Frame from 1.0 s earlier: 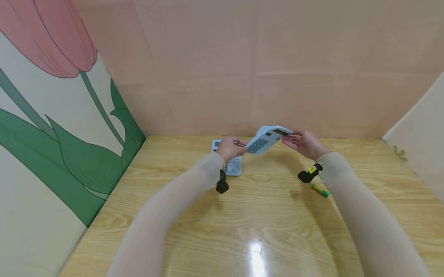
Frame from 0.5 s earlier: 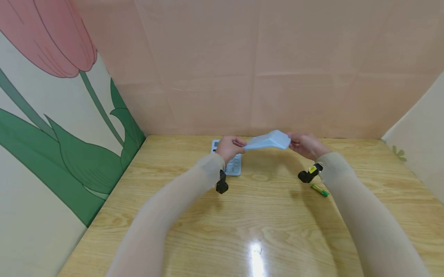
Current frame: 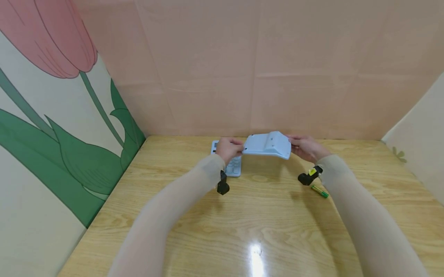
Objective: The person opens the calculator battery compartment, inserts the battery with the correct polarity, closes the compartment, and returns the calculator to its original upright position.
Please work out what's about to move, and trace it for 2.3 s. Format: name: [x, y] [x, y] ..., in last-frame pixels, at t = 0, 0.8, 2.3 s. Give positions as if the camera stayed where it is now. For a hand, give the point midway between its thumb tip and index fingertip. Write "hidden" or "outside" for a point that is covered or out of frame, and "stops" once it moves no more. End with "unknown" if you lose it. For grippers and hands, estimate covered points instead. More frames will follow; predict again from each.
light blue calculator: [267, 145] [266, 150] [268, 170]
small light blue battery cover: [277, 142] [274, 146] [277, 168]
left hand: [252, 146] [253, 151] [255, 174]
right hand: [294, 138] [293, 142] [295, 161]

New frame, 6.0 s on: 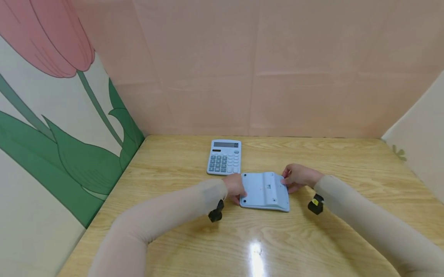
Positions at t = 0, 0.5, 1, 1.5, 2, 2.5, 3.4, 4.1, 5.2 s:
small light blue battery cover: [273, 189] [273, 190] [273, 189] [274, 189] [274, 189] [275, 190] [276, 185] [278, 165] [289, 163]
right hand: [290, 182] [290, 181] [287, 177] [277, 179] [278, 177] [277, 177] [280, 188] [285, 166] [296, 165]

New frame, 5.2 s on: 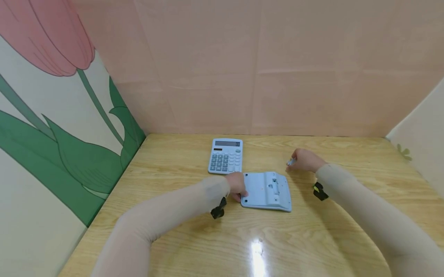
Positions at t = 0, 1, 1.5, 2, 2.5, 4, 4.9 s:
green and yellow battery: [321, 189] [321, 189] [321, 189] [321, 189] [321, 189] [289, 175] [278, 175]
right hand: [299, 164] [298, 164] [302, 159] [314, 169] [320, 183] [294, 171] [285, 170]

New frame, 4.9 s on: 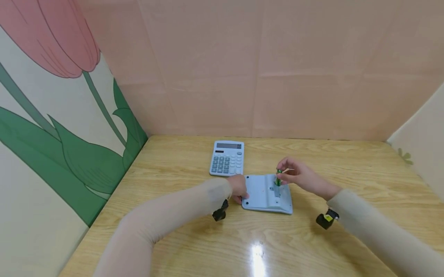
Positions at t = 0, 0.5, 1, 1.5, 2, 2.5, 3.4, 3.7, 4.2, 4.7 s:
green and yellow battery: [279, 178] [278, 182] [277, 184] [276, 184] [277, 187] stops
right hand: [286, 173] [285, 178] [283, 179] [283, 178] [283, 181] [283, 183] [285, 186] stops

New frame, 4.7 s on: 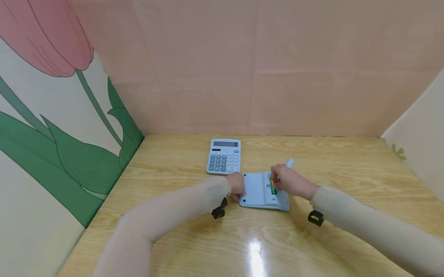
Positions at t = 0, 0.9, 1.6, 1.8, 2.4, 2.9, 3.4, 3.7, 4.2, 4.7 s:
right hand: [281, 184] [281, 184] [281, 184] [282, 184] [282, 183] [282, 184] [279, 180] [279, 180] [279, 180] [300, 158]

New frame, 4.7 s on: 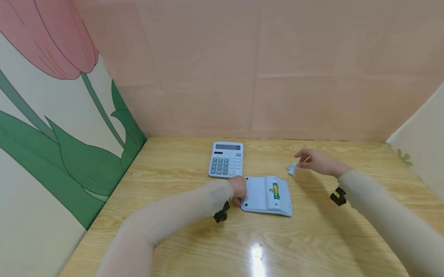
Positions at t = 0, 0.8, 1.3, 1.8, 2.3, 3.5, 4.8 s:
small light blue battery cover: [292, 168] [292, 167] [292, 167] [292, 167] [293, 163] [281, 185] [280, 189]
right hand: [303, 162] [299, 167] [298, 168] [298, 168] [297, 163] [285, 187] [284, 192]

